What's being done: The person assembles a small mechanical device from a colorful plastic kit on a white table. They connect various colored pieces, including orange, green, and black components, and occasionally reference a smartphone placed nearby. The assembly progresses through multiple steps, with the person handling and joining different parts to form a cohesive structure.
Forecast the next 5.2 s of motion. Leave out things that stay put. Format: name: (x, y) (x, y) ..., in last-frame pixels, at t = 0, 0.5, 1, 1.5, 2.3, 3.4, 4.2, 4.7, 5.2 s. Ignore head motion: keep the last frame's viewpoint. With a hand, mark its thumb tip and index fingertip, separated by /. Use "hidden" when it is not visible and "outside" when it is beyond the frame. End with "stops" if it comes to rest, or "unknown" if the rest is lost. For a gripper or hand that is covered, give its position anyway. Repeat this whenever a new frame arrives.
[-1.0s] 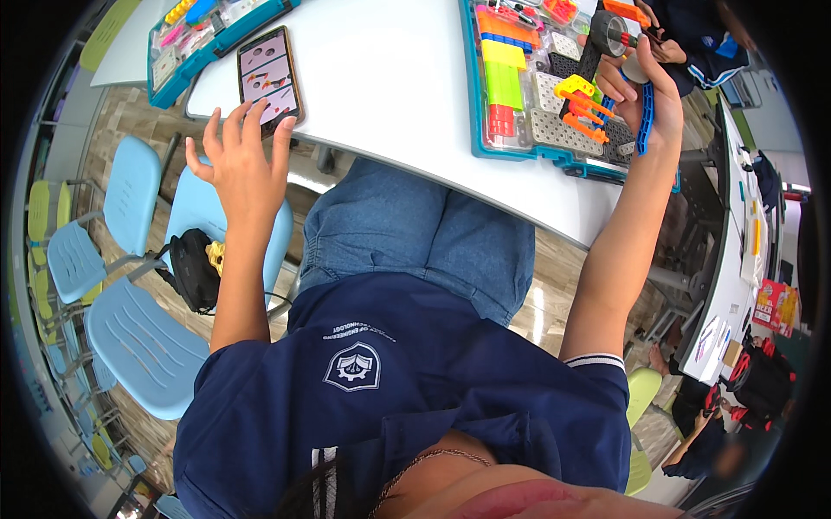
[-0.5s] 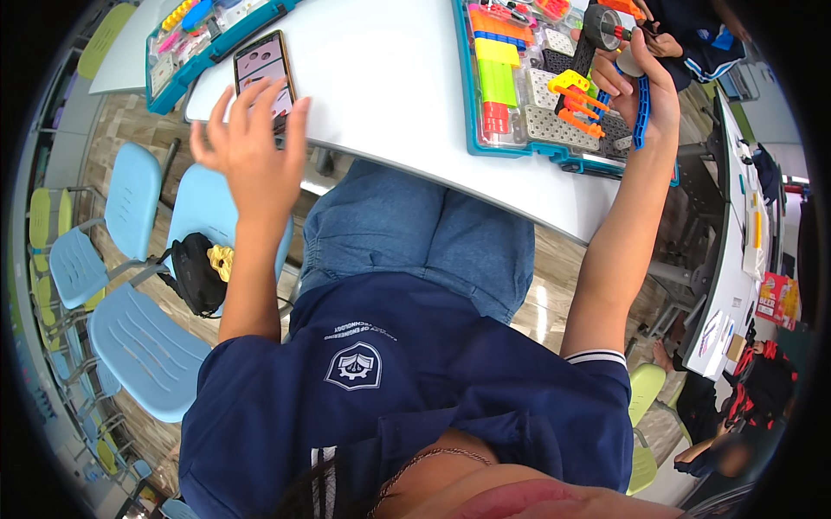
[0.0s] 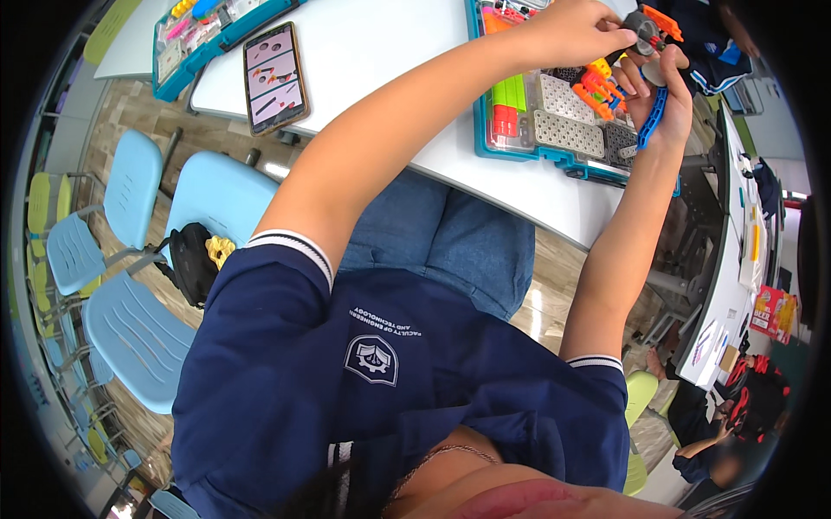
colorful plastic kit assembly with wheels: (631, 67) (618, 59) (614, 47) (613, 43) (615, 46) (608, 44) (616, 54) (634, 57) (636, 61)
left hand: (626, 37)/(621, 34) (605, 52)/(630, 27) (585, 41)/(608, 21) (594, 46)/(597, 24) (592, 32)/(606, 3) (600, 19)/(601, 14) (566, 15)/(581, 16) (602, 30)/(603, 17) (616, 48)/(627, 19)
right hand: (674, 53)/(649, 40) (645, 37)/(642, 37) (638, 40)/(642, 44) (636, 38)/(643, 48) (653, 47)/(648, 48) (637, 52)/(629, 43) (619, 57)/(618, 50) (635, 58)/(627, 42) (637, 63)/(636, 38)

